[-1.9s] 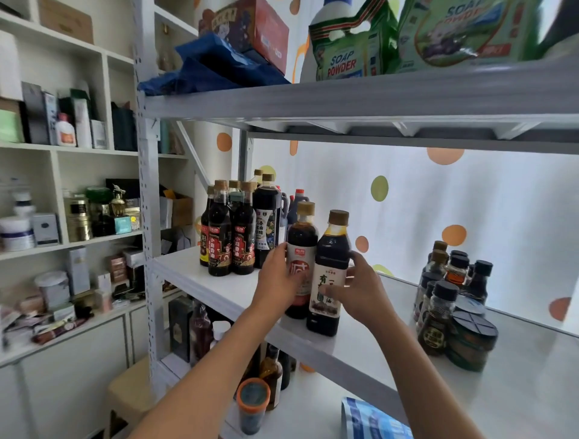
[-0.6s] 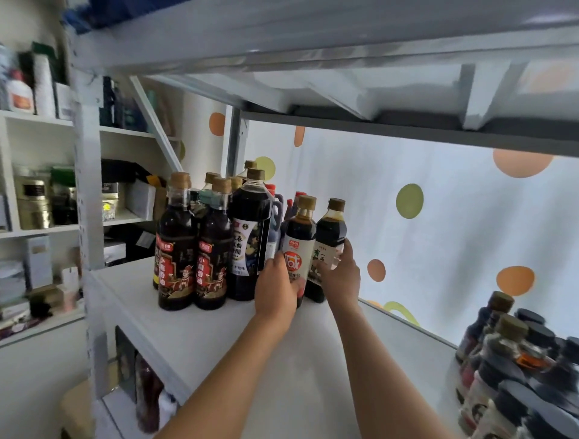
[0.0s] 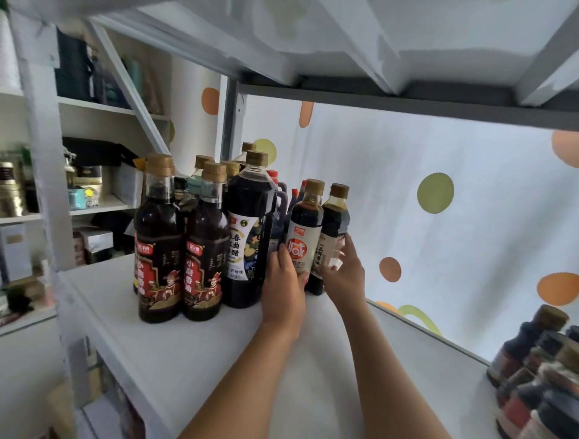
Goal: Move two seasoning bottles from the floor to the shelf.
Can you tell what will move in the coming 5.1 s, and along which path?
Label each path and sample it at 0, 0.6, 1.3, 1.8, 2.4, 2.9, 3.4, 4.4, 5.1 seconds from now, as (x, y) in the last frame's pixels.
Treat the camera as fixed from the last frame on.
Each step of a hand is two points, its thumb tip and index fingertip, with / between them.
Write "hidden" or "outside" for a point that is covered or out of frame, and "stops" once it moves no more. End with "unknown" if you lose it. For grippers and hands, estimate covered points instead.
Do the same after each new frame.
left hand: (307, 271)/(282, 243) (305, 271)/(280, 242) (292, 329)/(291, 321) (246, 438)/(249, 399) outside unknown
right hand: (318, 264)/(334, 229) (322, 265)/(329, 250) (330, 338)/(330, 338) outside/(273, 424) outside unknown

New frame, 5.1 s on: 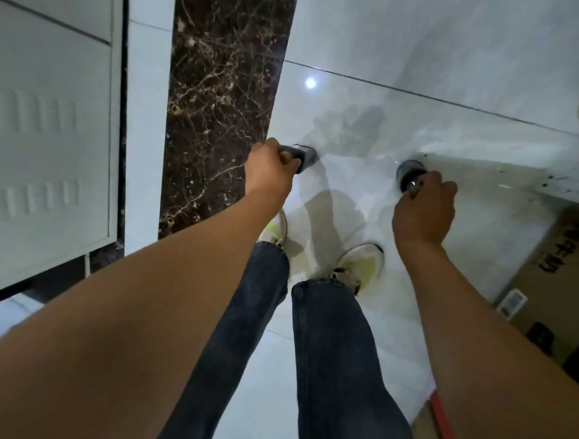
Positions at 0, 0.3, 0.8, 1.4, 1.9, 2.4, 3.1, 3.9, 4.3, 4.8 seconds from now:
square dark bottle with red and yellow label: (297, 158) (291, 175) hidden hidden hidden hidden hidden hidden hidden hidden
vinegar bottle with green label: (412, 178) (371, 194) (541, 328) hidden hidden hidden hidden hidden hidden hidden
left hand: (295, 160)/(282, 158) (268, 196)/(270, 179) unknown
right hand: (417, 194)/(426, 183) (386, 226)/(386, 206) unknown

